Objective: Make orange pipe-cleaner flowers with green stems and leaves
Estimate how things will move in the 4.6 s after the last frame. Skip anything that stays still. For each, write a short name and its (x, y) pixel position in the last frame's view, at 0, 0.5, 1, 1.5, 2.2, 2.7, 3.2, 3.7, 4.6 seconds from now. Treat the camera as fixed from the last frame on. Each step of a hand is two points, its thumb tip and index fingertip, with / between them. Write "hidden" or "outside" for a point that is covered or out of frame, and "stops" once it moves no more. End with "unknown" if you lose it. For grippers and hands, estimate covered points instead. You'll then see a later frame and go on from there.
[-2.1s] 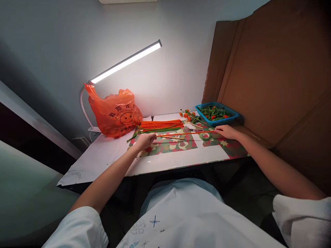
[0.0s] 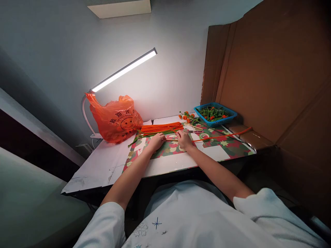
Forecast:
thin wooden stick: (172, 140) (174, 131) (176, 136) (181, 148) (178, 147) hidden hidden hidden hidden
orange pipe cleaner: (213, 138) (210, 139) (209, 139) (211, 140) (217, 144) (215, 138) (215, 140) (216, 140) (219, 139)
right hand: (177, 133)/(176, 136) (171, 139)/(171, 143) (171, 139)/(173, 143) (172, 139)/(174, 142) (172, 146)/(175, 145) (171, 143)/(171, 143) (170, 144)/(171, 144) (170, 141)/(171, 142) (171, 140)/(171, 140)

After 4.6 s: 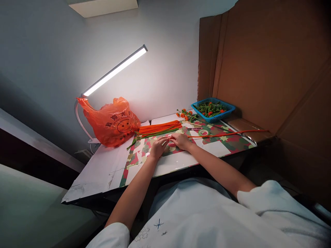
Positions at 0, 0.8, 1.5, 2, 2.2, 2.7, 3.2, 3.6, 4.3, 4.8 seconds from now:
left hand: (169, 141)/(170, 140) (170, 139)/(172, 138) (169, 140)/(169, 140) (168, 142)/(168, 142) (168, 142)/(168, 141) (168, 141)/(169, 141) (166, 135)/(164, 135) (166, 135)/(164, 136) (169, 139)/(166, 137) (168, 139)/(168, 140)

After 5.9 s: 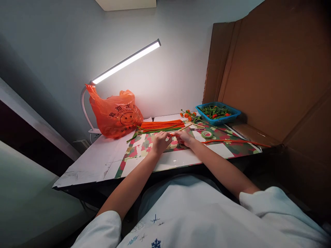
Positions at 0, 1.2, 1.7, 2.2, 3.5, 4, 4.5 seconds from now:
thin wooden stick: (182, 128) (177, 125) (179, 127) (179, 127) (179, 126) (179, 127) (176, 123)

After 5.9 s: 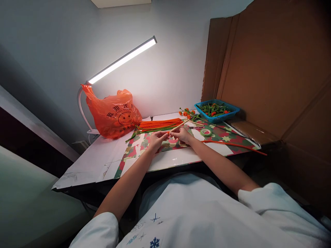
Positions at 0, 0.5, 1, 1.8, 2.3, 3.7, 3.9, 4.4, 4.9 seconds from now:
thin wooden stick: (179, 126) (179, 125) (178, 125) (178, 124) (171, 125) stops

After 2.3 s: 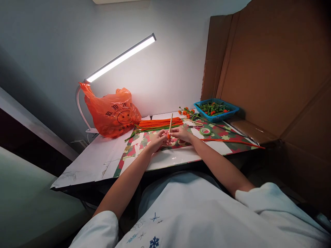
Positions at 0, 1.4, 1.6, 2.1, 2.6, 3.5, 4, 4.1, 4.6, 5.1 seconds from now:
thin wooden stick: (171, 125) (169, 127) (169, 127) (169, 127) (169, 127) (170, 127) (175, 122) (176, 121) (177, 123) (178, 124)

